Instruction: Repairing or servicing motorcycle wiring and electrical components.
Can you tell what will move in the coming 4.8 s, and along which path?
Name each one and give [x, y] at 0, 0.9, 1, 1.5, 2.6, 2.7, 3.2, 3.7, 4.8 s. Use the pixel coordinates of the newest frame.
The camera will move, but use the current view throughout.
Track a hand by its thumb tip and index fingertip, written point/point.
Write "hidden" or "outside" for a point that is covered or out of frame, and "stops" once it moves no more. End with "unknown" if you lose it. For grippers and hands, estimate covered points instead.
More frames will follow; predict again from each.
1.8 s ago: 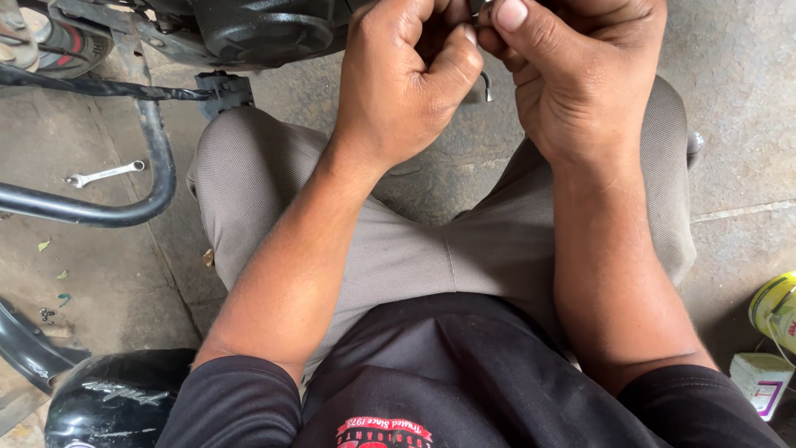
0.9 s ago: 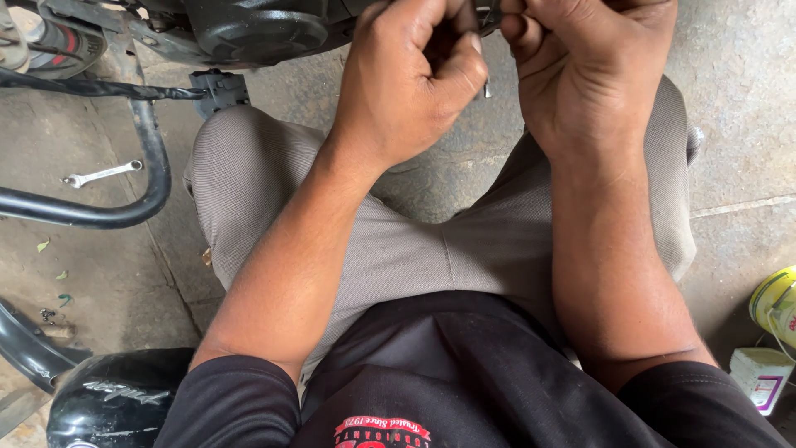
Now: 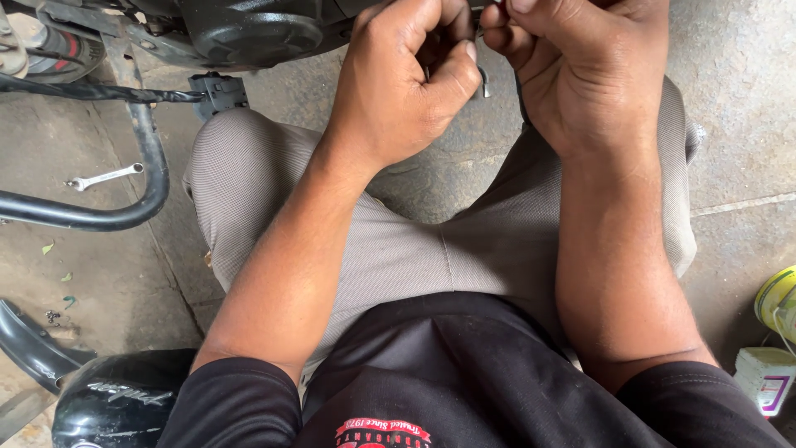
small red blade fuse: [494, 7] [493, 12] [490, 10] hidden hidden hidden hidden [457, 40] [483, 2]
left hand: [467, 49]/[450, 59] [471, 39]/[464, 57] [465, 19]/[474, 42] outside/[481, 22] [489, 22]/[489, 9] [490, 19]/[491, 1] [466, 15]/[460, 9] [446, 20]/[434, 42] [462, 4]/[460, 6]
right hand: outside outside outside outside outside outside [479, 25]/[483, 16] [465, 34]/[470, 27] outside

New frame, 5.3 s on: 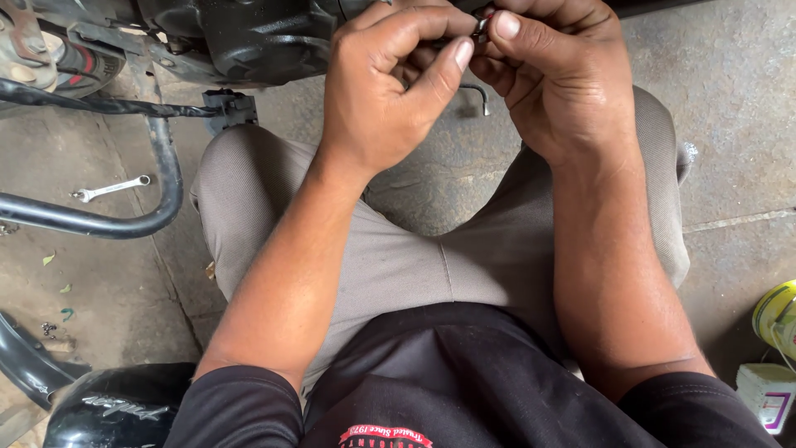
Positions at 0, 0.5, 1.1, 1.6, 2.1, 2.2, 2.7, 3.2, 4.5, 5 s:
small red blade fuse: [484, 24] [473, 26] [476, 17] [475, 15] [480, 11] [480, 13] [464, 19] [456, 23] [464, 41] [459, 44]
left hand: [467, 46]/[468, 32] [463, 40]/[455, 51] [465, 38]/[459, 40] [455, 37]/[446, 40] [459, 33]/[458, 12] [462, 36]/[461, 20] [455, 35]/[446, 48] [454, 37]/[439, 53] [454, 50]/[459, 36] [455, 42]/[443, 49]
right hand: [508, 14]/[502, 15] [495, 15]/[493, 21] [493, 12]/[497, 16] [487, 20]/[490, 23] [496, 14]/[497, 5] [495, 16]/[497, 8] [474, 26]/[473, 25] [463, 31]/[469, 22] [478, 29]/[469, 24] [476, 33]/[472, 30]

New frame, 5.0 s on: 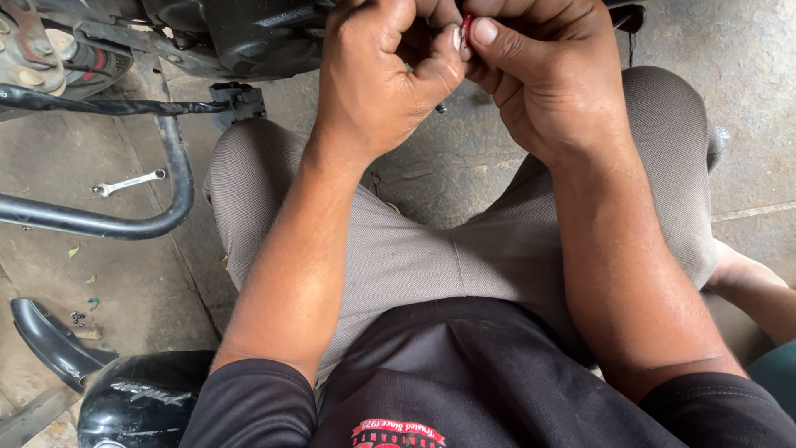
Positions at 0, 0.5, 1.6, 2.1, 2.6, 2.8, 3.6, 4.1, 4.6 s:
small red blade fuse: [465, 27] [472, 14] [458, 10] [449, 21] [446, 21] [456, 15] outside outside outside
left hand: [461, 25]/[448, 34] [459, 27]/[459, 29] [478, 323]/[467, 339] [451, 338]/[448, 357] unknown
right hand: [483, 14]/[478, 12] [482, 6]/[481, 3] [462, 19]/outside [453, 30]/[464, 1] [448, 34]/[456, 5] [463, 33]/outside [477, 9]/outside outside outside

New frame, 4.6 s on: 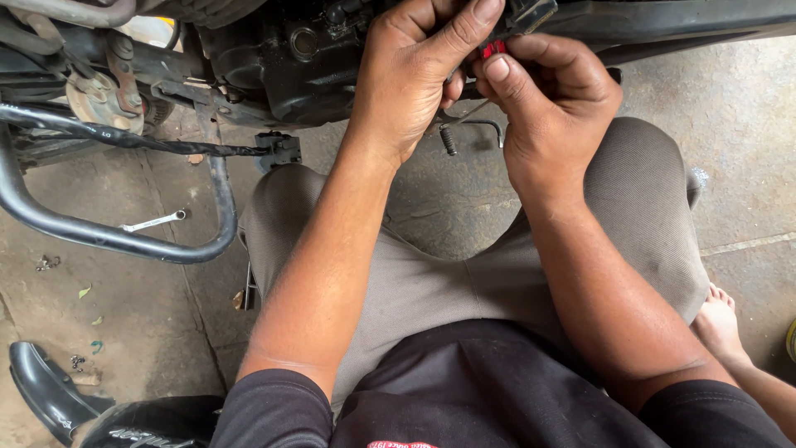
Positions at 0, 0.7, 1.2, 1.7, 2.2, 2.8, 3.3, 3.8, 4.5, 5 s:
small red blade fuse: [494, 50] [489, 50] [482, 49] [467, 38] hidden hidden hidden hidden hidden hidden
black plastic fuse holder: [495, 27] [488, 30] [483, 26] [469, 15] [450, 18] hidden hidden hidden hidden hidden
left hand: outside/[481, 45] [478, 0]/[475, 52] [471, 4]/[475, 51] [454, 52]/outside [504, 62]/outside [450, 23]/outside unknown
right hand: [499, 63]/[515, 46] [490, 59]/[511, 32] [484, 54]/[511, 29] [500, 39]/outside [500, 52]/outside unknown

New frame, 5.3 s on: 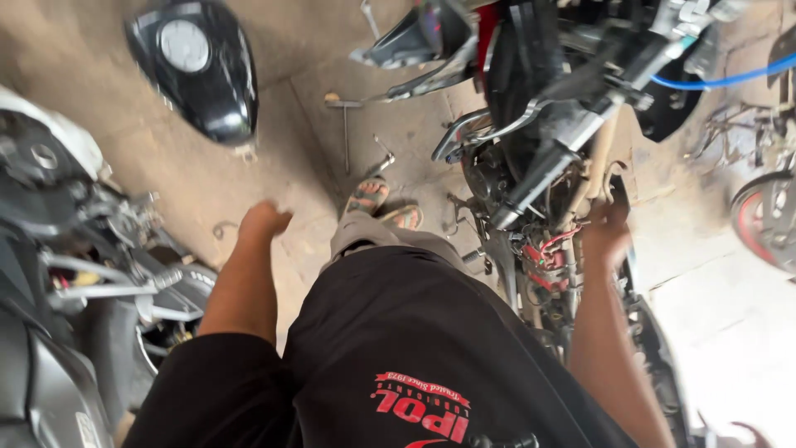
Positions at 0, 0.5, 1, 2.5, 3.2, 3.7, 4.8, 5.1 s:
black front fairing with instrument cluster: [420, 47] [420, 47] [420, 47] outside outside outside outside outside
left hand: [291, 213]/[273, 209] [346, 142]/[331, 131] outside outside outside outside [340, 34]/[348, 18] [339, 37]/[348, 29]
right hand: [600, 203]/[604, 208] [476, 288]/[477, 291] [433, 116]/[475, 110] [431, 31]/[430, 21] [448, 79]/[432, 67] [459, 165]/[462, 160] [488, 212]/[492, 214] [505, 244]/[506, 247]

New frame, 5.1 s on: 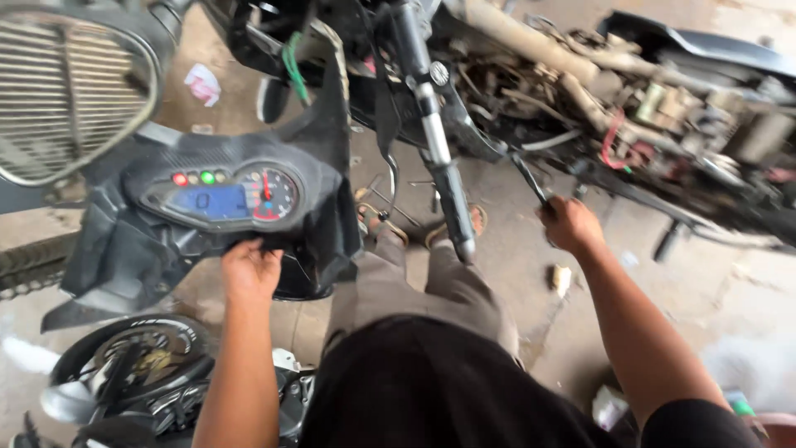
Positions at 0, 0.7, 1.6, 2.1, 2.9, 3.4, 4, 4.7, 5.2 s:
black front fairing with instrument cluster: [224, 199] [271, 171] [302, 177] [279, 212] [224, 172] [244, 123] [288, 191] stops
black handlebar switch unit with blue buttons and cable: [547, 205] [488, 218] [388, 279] [408, 266] [489, 203] [487, 181] [521, 200] [506, 243] [531, 234]
left hand: [255, 237]/[256, 225] [262, 222]/[271, 219] [292, 222]/[289, 223] [229, 245]/[217, 229] [120, 251]/[71, 220] [105, 189]/[34, 131] [176, 256]/[192, 217] [540, 276]/[510, 229] [530, 235]/[501, 199]
right hand: [542, 209]/[550, 207] [462, 135]/[451, 108] [387, 223]/[382, 195] [413, 207]/[405, 184] [478, 140]/[468, 98] [491, 101]/[477, 112] [523, 131]/[503, 119] [528, 203]/[520, 187] [539, 214]/[527, 205]

